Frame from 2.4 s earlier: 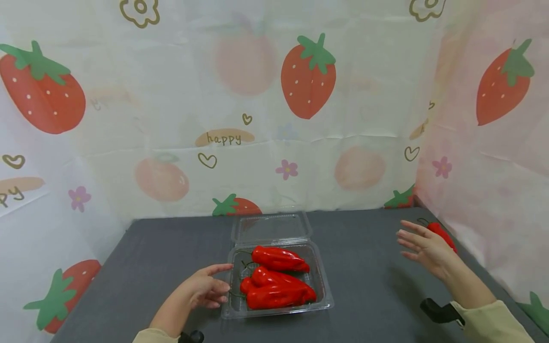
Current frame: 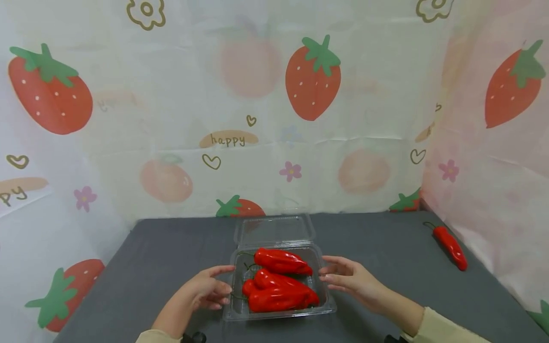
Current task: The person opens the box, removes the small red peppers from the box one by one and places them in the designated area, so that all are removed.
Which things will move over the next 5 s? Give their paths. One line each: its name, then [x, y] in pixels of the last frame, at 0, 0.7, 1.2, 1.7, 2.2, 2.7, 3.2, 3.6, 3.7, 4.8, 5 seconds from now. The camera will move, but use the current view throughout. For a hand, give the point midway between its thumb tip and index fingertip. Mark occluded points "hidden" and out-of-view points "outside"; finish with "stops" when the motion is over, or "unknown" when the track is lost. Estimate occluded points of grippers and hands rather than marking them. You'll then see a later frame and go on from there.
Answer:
red pepper: [277, 300] [277, 300] [277, 300] [277, 301] [278, 300] [287, 285] [311, 265] [322, 260] [324, 261] [341, 259] [348, 258]
right hand: [317, 258] [295, 271] [287, 277] [281, 284] [285, 287] [297, 274] [312, 257] [322, 253] [324, 253] [340, 253] [346, 252]

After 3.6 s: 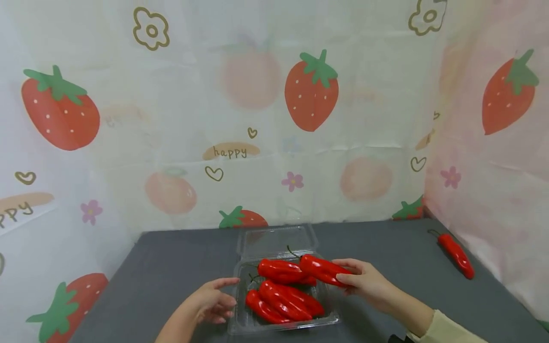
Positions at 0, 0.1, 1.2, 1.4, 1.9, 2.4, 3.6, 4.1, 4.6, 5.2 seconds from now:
red pepper: [325, 270] [327, 270] [345, 268] [352, 266] [366, 264] [374, 261] [399, 254] [408, 252] [414, 251] [421, 252]
right hand: [325, 262] [327, 262] [344, 262] [350, 261] [364, 259] [371, 256] [392, 248] [402, 247] [407, 245] [415, 248]

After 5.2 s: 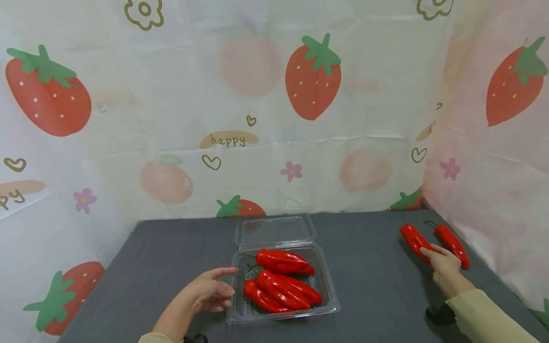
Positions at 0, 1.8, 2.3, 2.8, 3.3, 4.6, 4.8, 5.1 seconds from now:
red pepper: [418, 244] hidden [428, 250] stops

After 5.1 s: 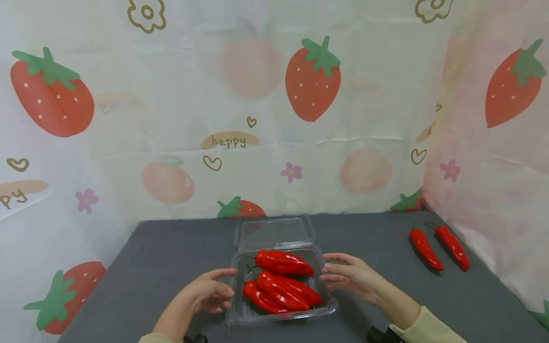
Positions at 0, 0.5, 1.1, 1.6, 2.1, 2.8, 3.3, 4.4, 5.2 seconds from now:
red pepper: [283, 291] [283, 291] [283, 291] [283, 291] [279, 292] [272, 294] [280, 284] [316, 260] [342, 255]
right hand: [317, 254] [303, 258] [288, 270] [284, 278] [282, 284] [282, 285] [287, 277] [319, 257] [344, 254]

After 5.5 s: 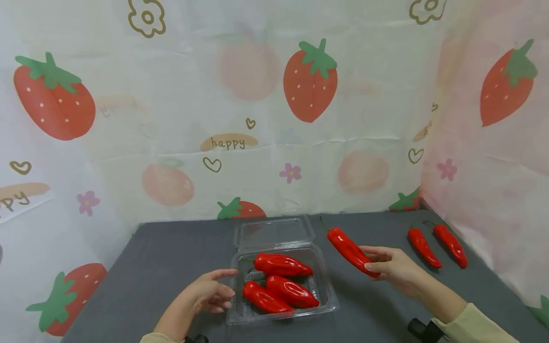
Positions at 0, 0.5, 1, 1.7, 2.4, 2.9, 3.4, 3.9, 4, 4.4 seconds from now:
red pepper: [352, 252] [364, 251] [375, 252] [381, 255] [386, 253] [388, 251] [390, 249] stops
right hand: [351, 251] [364, 251] [372, 252] [378, 255] [383, 254] [386, 251] stops

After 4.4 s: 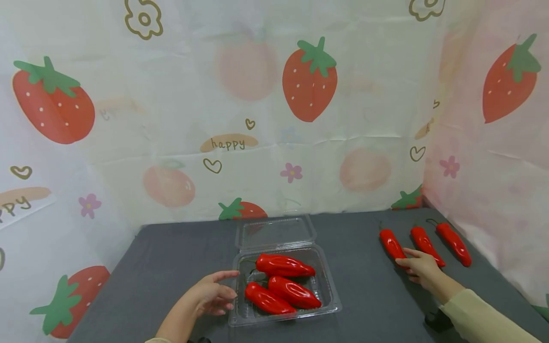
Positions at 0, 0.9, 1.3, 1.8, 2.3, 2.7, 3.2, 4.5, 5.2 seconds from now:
right hand: [388, 248] [391, 242] [381, 238] [362, 235] [343, 236] [330, 239] [316, 244] [287, 259] [295, 255]

